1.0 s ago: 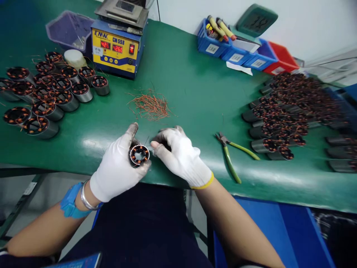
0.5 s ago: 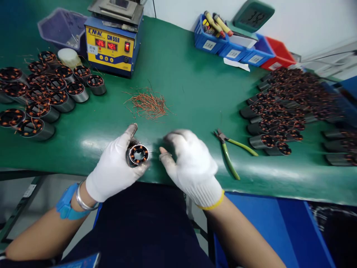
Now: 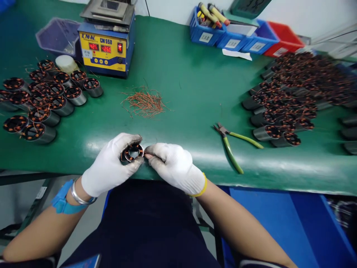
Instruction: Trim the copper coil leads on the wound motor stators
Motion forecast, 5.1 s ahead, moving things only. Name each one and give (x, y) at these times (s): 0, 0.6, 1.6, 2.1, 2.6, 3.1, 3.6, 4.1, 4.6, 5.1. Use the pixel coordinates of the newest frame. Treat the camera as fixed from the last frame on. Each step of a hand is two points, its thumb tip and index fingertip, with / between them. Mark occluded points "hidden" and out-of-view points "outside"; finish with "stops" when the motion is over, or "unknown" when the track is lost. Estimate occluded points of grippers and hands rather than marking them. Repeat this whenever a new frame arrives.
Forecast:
copper-wound motor stator: (132, 153) (136, 155) (143, 165) (150, 176) (153, 180) (144, 178) (132, 164) (118, 141) (117, 142) (114, 141)
green-handled wire cutters: (233, 141) (233, 141) (233, 141) (233, 141) (233, 141) (233, 141) (233, 141) (233, 141) (220, 142) (219, 137)
left hand: (140, 157)/(141, 141) (140, 154)/(144, 155) (141, 172)/(149, 153) (144, 166)/(150, 170) unknown
right hand: (147, 155)/(145, 153) (169, 152)/(164, 141) (156, 174)/(160, 183) (165, 181)/(171, 191) (166, 186)/(173, 197) (158, 177)/(162, 188) (173, 157)/(165, 152) (217, 158)/(230, 139) (223, 156)/(225, 139) (215, 143)/(219, 126)

